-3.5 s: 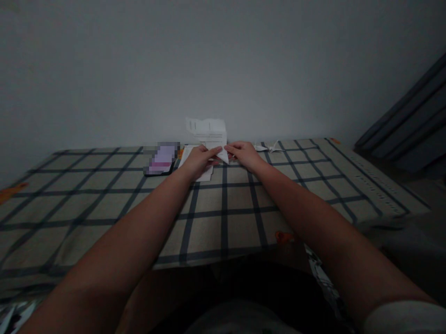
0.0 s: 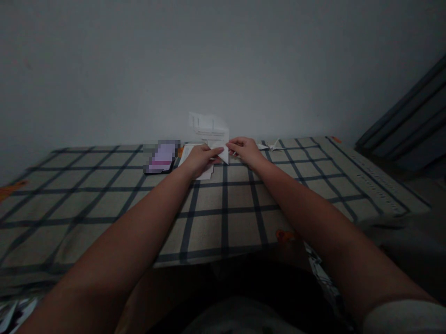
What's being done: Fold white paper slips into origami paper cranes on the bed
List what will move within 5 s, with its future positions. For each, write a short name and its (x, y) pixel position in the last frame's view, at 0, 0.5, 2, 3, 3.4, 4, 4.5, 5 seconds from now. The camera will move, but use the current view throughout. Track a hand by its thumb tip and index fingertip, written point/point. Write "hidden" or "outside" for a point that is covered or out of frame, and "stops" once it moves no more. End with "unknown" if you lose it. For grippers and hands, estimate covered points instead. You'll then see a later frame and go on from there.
left hand: (224, 150)/(223, 149) (219, 143)/(214, 146) (222, 150)/(217, 154) (224, 153)/(221, 156) (226, 154)/(224, 157) (225, 153)/(224, 154) (221, 147)/(221, 145) (222, 148)/(222, 145)

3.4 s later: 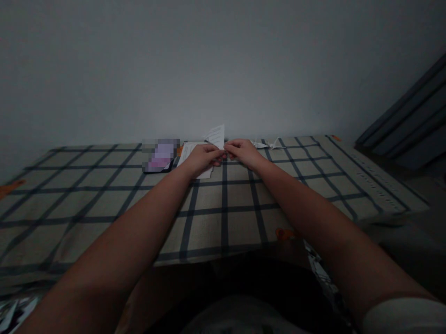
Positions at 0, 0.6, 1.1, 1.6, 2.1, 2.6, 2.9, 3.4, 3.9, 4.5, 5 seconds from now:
left hand: (226, 152)/(224, 156) (225, 151)/(223, 153) (220, 146)/(220, 144) (221, 147)/(221, 143) (222, 146)/(221, 144) (217, 139)/(219, 145) (212, 135)/(215, 143) (205, 132)/(206, 136) (209, 134)/(212, 140) (211, 135)/(208, 146) (220, 142)/(219, 147)
right hand: (224, 146)/(227, 154) (224, 146)/(225, 150) (226, 143)/(227, 149) (226, 142)/(228, 149) (226, 141)/(228, 145) (228, 139)/(230, 144) stops

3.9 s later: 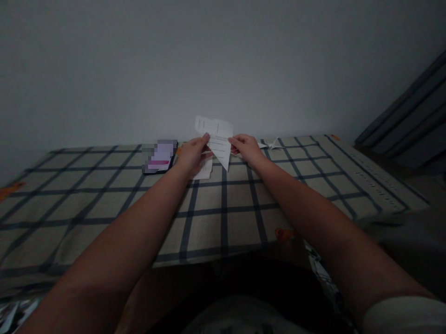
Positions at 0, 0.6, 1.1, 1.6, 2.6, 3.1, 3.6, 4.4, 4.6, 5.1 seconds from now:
white printed paper slip: (217, 137) (216, 138) (216, 133) (215, 132) (217, 129) (216, 130) (216, 128) (215, 127) (218, 124) (221, 122)
left hand: (209, 134)/(211, 140) (210, 136)/(207, 146) (220, 143)/(218, 148) (218, 144)/(216, 149) (219, 142)/(217, 149) (211, 138)/(215, 141) (222, 145)/(219, 153) (223, 150)/(219, 157) (225, 151)/(223, 157) (227, 154)/(224, 158)

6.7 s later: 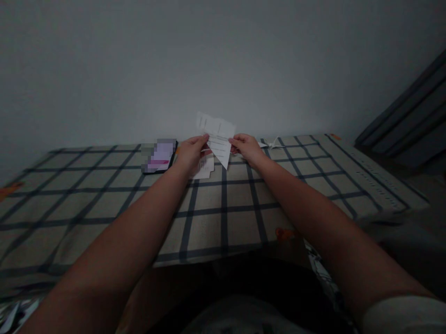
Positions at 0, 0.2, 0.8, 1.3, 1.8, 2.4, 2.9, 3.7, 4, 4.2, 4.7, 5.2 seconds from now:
white printed paper slip: (219, 135) (219, 136) (221, 140) (218, 125) (227, 133) (224, 128) (227, 127) (221, 133) (219, 135) (217, 139) (216, 142) (216, 143)
left hand: (211, 135)/(213, 141) (210, 135)/(210, 140) (204, 134)/(204, 139) (208, 129)/(204, 132) (221, 146)/(220, 138) (215, 140)/(215, 140) (214, 141)/(213, 141) (219, 148)/(217, 150) (218, 149)/(217, 152) (221, 153)/(220, 153) stops
right hand: (228, 140)/(230, 143) (229, 140)/(229, 143) (232, 140)/(234, 143) (231, 132)/(230, 133) (235, 134)/(236, 131) (234, 139)/(234, 130) (234, 135)/(234, 134) (232, 134)/(232, 127) (229, 138)/(230, 140) (227, 140)/(228, 143) stops

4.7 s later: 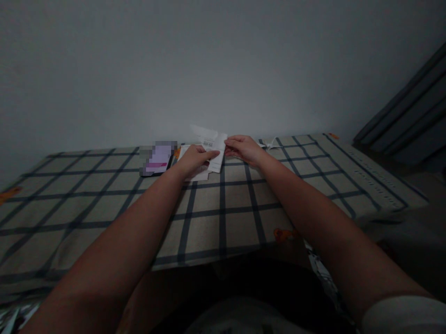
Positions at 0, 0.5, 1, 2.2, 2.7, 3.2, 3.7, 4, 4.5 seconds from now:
white printed paper slip: (213, 144) (214, 145) (214, 145) (211, 143) (210, 141) (209, 139) (205, 136) (204, 135) (201, 133)
left hand: (219, 153)/(218, 156) (220, 155)/(218, 158) (220, 156)/(217, 159) (219, 153)/(217, 156) (218, 151)/(216, 156) (219, 151)/(215, 158) (216, 147)/(212, 156) (214, 146)/(212, 154) (213, 144)/(211, 152)
right hand: (224, 143)/(223, 145) (223, 144)/(224, 146) (224, 141)/(224, 145) (222, 146)/(223, 149) (222, 146)/(222, 150) (223, 146)/(222, 150) (221, 148)/(220, 151) (222, 149)/(220, 152) (220, 150)/(221, 155)

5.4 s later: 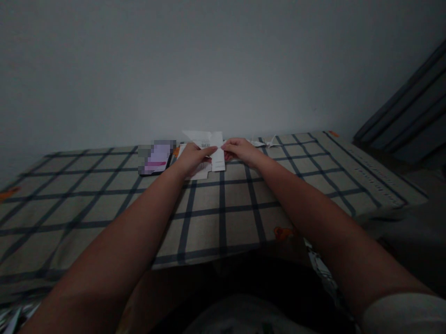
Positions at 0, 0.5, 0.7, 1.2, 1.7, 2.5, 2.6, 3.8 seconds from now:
white printed paper slip: (212, 143) (215, 146) (215, 146) (218, 148) (217, 147) (218, 150) stops
left hand: (217, 149)/(216, 149) (220, 152)/(218, 151) (220, 152)/(219, 151) (221, 153)/(219, 155) (221, 154)/(216, 159) (218, 149)/(215, 155) (219, 150)/(215, 155) (217, 149)/(216, 149)
right hand: (221, 147)/(222, 151) (223, 143)/(225, 146) (223, 141)/(225, 144) (225, 138)/(225, 139) (226, 138)/(226, 140) (222, 142)/(225, 146) stops

